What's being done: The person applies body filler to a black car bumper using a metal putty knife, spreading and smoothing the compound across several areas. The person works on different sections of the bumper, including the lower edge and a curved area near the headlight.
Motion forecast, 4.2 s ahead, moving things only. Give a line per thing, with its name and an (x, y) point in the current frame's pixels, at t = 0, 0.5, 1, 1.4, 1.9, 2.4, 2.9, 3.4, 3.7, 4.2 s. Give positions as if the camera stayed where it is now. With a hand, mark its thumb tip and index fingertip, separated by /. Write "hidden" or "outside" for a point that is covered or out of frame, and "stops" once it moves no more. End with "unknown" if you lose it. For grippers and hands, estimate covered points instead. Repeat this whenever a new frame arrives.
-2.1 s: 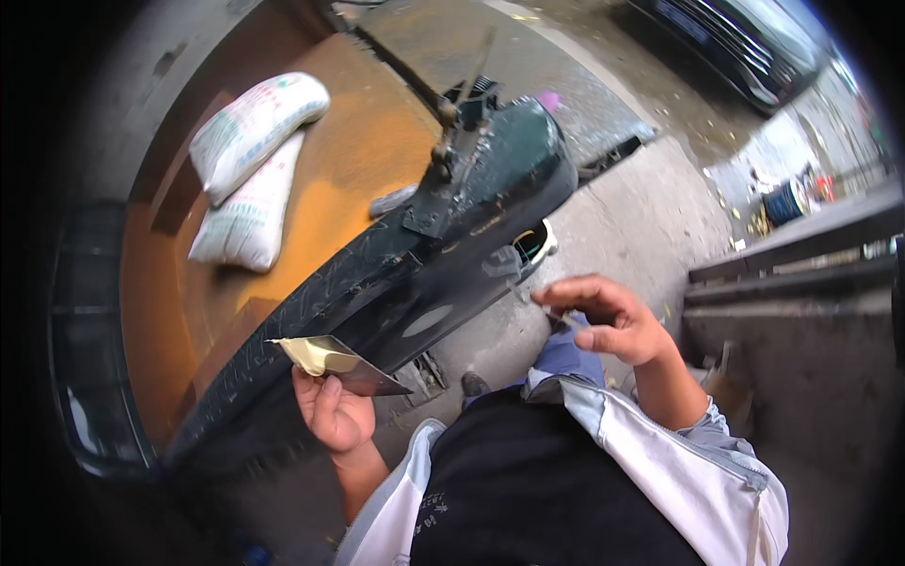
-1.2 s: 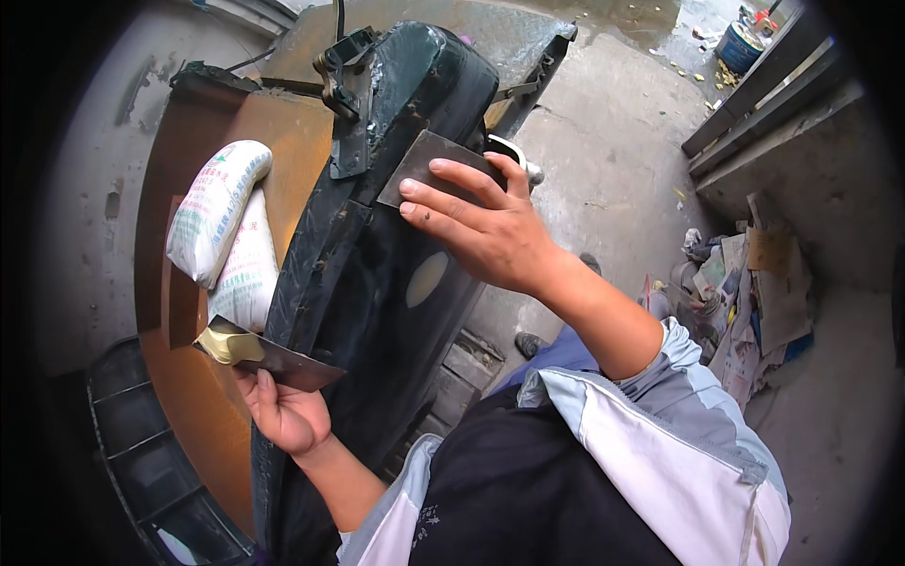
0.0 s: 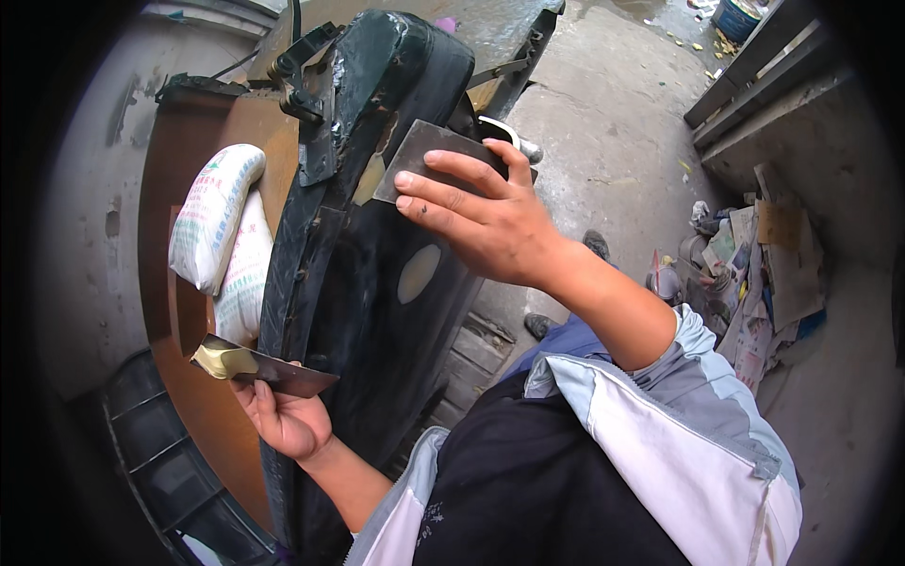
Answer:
flat metal putty spreader: (441, 167) (440, 158) (440, 136) (441, 129) (442, 129) (435, 169) (429, 189) (410, 210) stops
right hand: (440, 222)/(406, 207) (446, 206)/(405, 193) (447, 183)/(401, 171) (449, 177)/(402, 162) (449, 178)/(403, 164) (438, 220)/(401, 214) (427, 242)/(394, 230) (403, 269)/(378, 255) stops

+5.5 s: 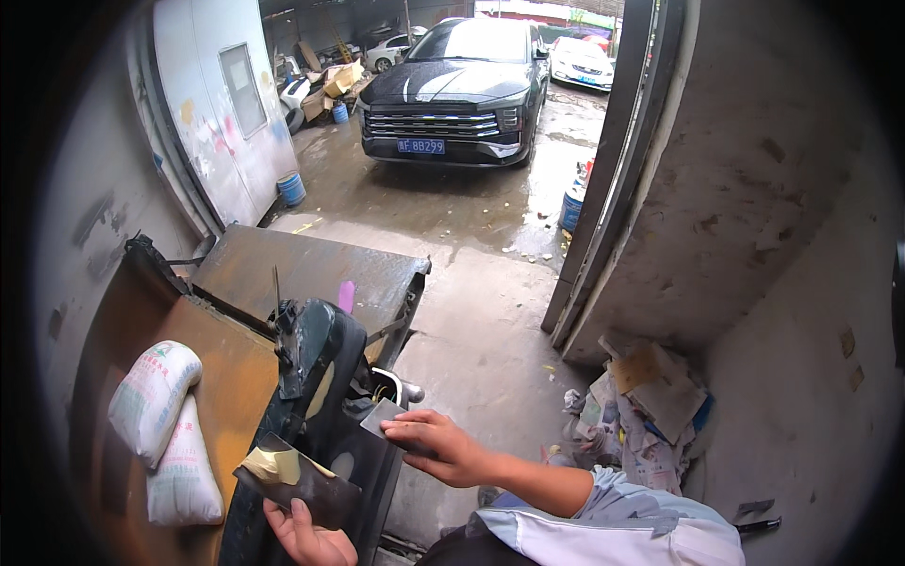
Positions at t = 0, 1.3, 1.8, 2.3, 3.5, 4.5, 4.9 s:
metal plate with yellow filler: (297, 481) (213, 504) (215, 502) (213, 501) (215, 501) (216, 502) (258, 497)
flat metal putty spreader: (400, 429) (340, 425) (337, 423) (338, 425) (334, 436) (332, 430) (324, 503)
left hand: (291, 501)/(272, 473) (213, 520)/(191, 488) (214, 519)/(194, 485) (212, 519)/(194, 487) (213, 518)/(195, 485) (214, 519)/(196, 487) (262, 524)/(241, 484)
right hand: (409, 459)/(388, 430) (340, 455)/(321, 449) (332, 448)/(314, 444) (335, 451)/(314, 446) (324, 464)/(312, 460) (326, 461)/(312, 455) (361, 535)/(341, 519)

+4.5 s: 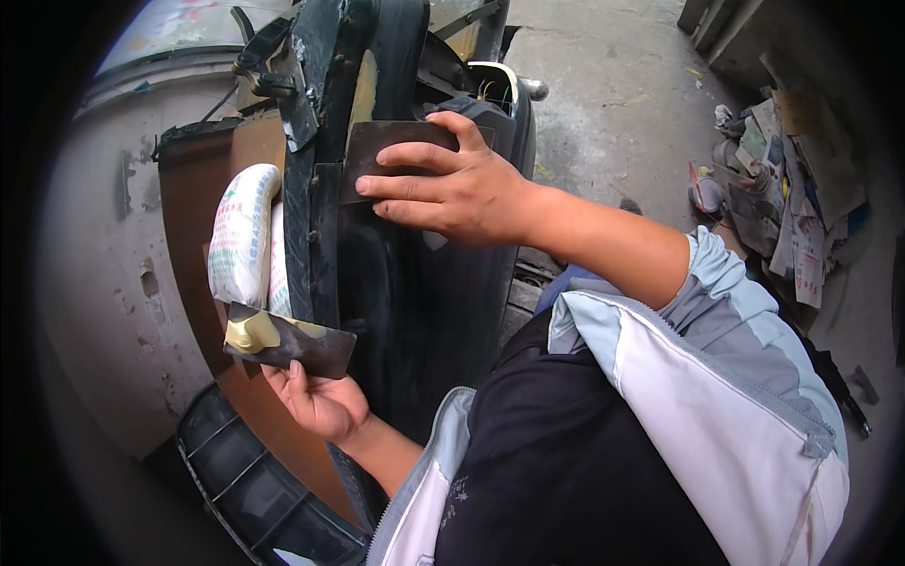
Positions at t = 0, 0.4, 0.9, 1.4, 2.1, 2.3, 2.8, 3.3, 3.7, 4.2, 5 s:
metal plate with yellow filler: (290, 341) (323, 318) (276, 347) (280, 341) (291, 346) (292, 347) (296, 339) (301, 331) (302, 335) (305, 335) (296, 277)
flat metal putty spreader: (413, 163) (400, 314) (416, 181) (404, 179) (402, 160) (416, 160) (401, 160) (424, 169) (428, 189) (440, 173) (424, 173)
left hand: (292, 367)/(264, 337) (336, 359)/(297, 310) (281, 375)/(251, 340) (282, 372)/(259, 338) (292, 376)/(264, 343) (293, 379)/(265, 343) unknown
right hand: (415, 213)/(388, 214) (472, 352)/(429, 343) (405, 228)/(386, 227) (393, 231)/(375, 227) (413, 200)/(383, 211) (422, 200)/(394, 208) (412, 201)/(383, 209) (428, 217)/(401, 216) (422, 235)/(404, 234) (446, 219)/(416, 212) (481, 234)/(422, 215)

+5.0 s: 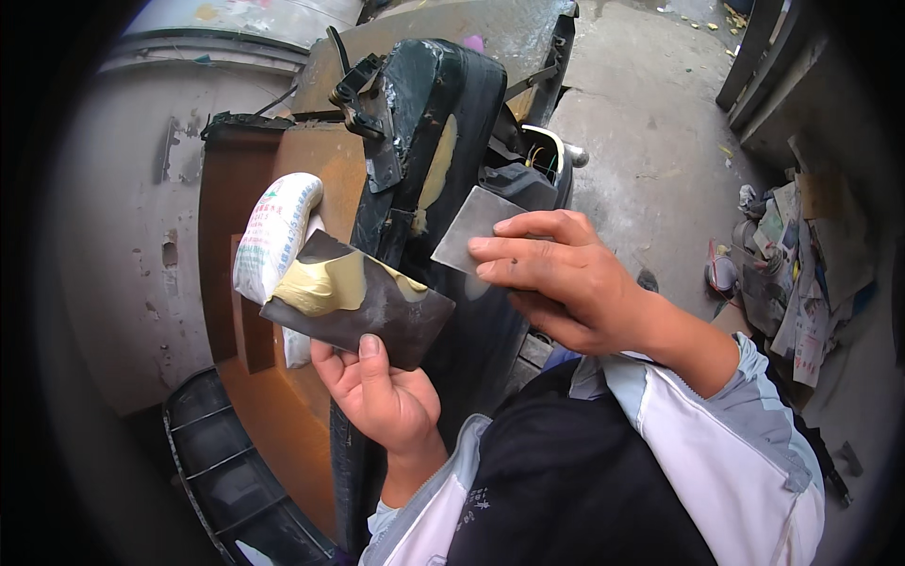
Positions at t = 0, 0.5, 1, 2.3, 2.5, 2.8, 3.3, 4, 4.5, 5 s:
metal plate with yellow filler: (358, 300) (373, 285) (328, 299) (319, 329) (320, 328) (321, 327) (320, 329) hidden hidden (323, 329)
flat metal putty spreader: (489, 238) (481, 228) (494, 209) (489, 195) (480, 187) (491, 189) (486, 165) (502, 152) (507, 146) (485, 158)
left hand: (370, 341)/(326, 302) (387, 328)/(344, 290) (355, 345)/(303, 314) (318, 352)/(292, 321) unknown
right hand: (525, 297)/(485, 275) (526, 291)/(487, 281) (518, 266)/(483, 253) (489, 237)/(460, 234) (485, 228)/(450, 228) (494, 228)/(459, 226) (494, 207)/(456, 201) (512, 189)/(470, 182) (516, 182)/(476, 176) (493, 204)/(464, 169)

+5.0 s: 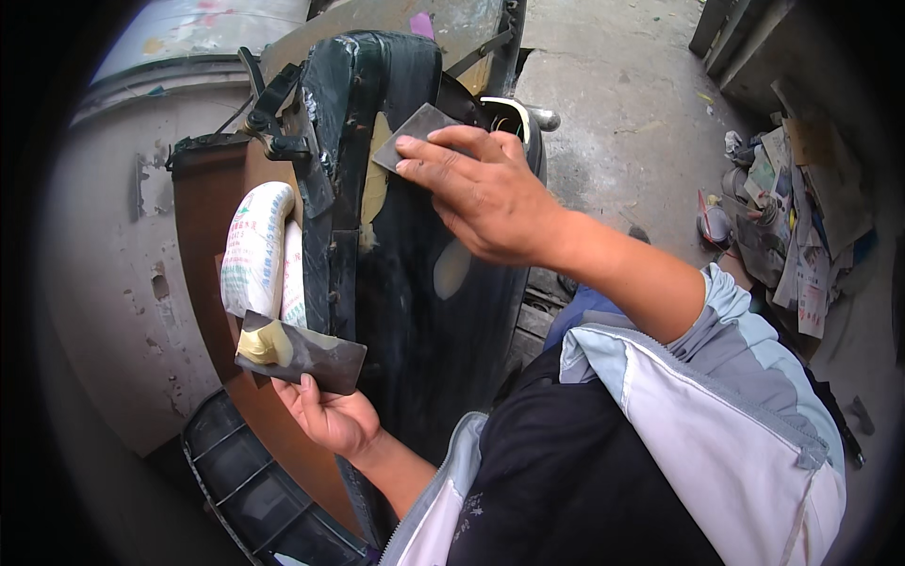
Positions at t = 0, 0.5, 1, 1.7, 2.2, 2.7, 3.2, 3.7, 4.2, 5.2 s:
metal plate with yellow filler: (300, 354) (321, 353) (320, 366) (334, 366) (335, 365) (336, 362) (328, 358) (339, 361) (338, 359) (343, 353)
flat metal putty spreader: (427, 150) (421, 266) (443, 195) (441, 202) (428, 177) (446, 217) (462, 204) (431, 179) (430, 178) (436, 134)
left hand: (303, 378)/(271, 351) (323, 379)/(290, 341) (319, 404)/(285, 363) (338, 398)/(299, 359) (338, 398)/(300, 359) (338, 395)/(304, 354) (333, 394)/(292, 353) (343, 393)/(303, 354) (342, 391)/(304, 351) (345, 387)/(307, 345)
right hand: (445, 198)/(404, 168) (464, 325)/(416, 297) (460, 234)/(417, 239) (449, 239)/(409, 245) (444, 231)/(400, 202) (471, 272)/(422, 252) (486, 258)/(446, 248) (444, 233)/(418, 225) (438, 236)/(412, 224) (447, 189)/(418, 177)

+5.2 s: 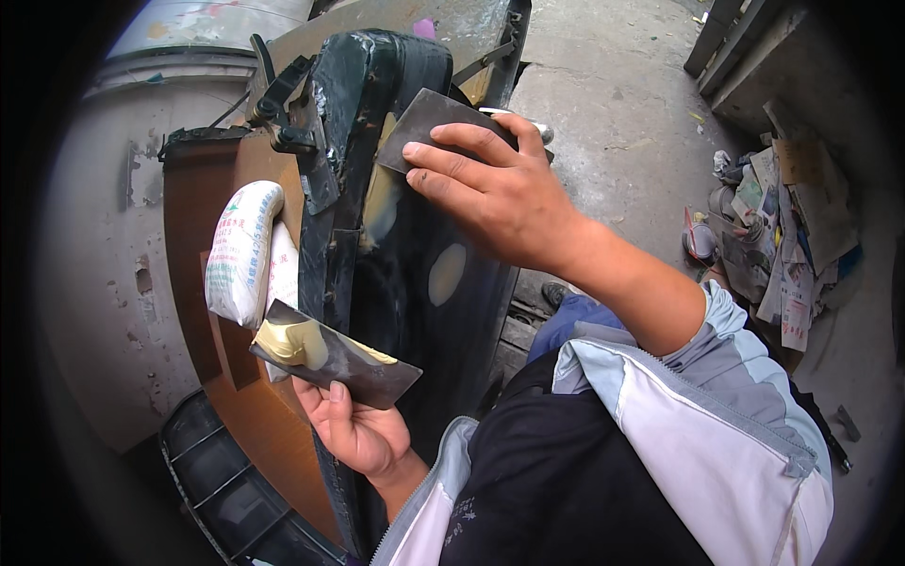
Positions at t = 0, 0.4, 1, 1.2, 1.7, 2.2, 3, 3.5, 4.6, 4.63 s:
metal plate with yellow filler: (335, 357) (336, 355) (337, 352) (337, 348) (322, 346) (310, 370) (309, 376) (312, 376) (320, 377) (320, 377)
flat metal putty spreader: (443, 139) (448, 129) (454, 107) (459, 94) (448, 265) (447, 119) (423, 167) (417, 195) (429, 189) (427, 189)
left hand: (336, 391)/(298, 346) (338, 389)/(298, 344) (339, 386)/(300, 340) (340, 383)/(302, 336) (320, 381)/(275, 334) (313, 406)/(272, 362) (306, 407)/(277, 368) (318, 407)/(279, 364) (324, 410)/(285, 366) unknown
right hand: (449, 195)/(422, 181) (456, 186)/(425, 168) (461, 161)/(429, 141) (474, 158)/(443, 129) (491, 299)/(457, 291) (450, 172)/(417, 138) (431, 225)/(397, 195) (424, 254)/(392, 229) (443, 231)/(397, 232) (442, 231)/(396, 233)

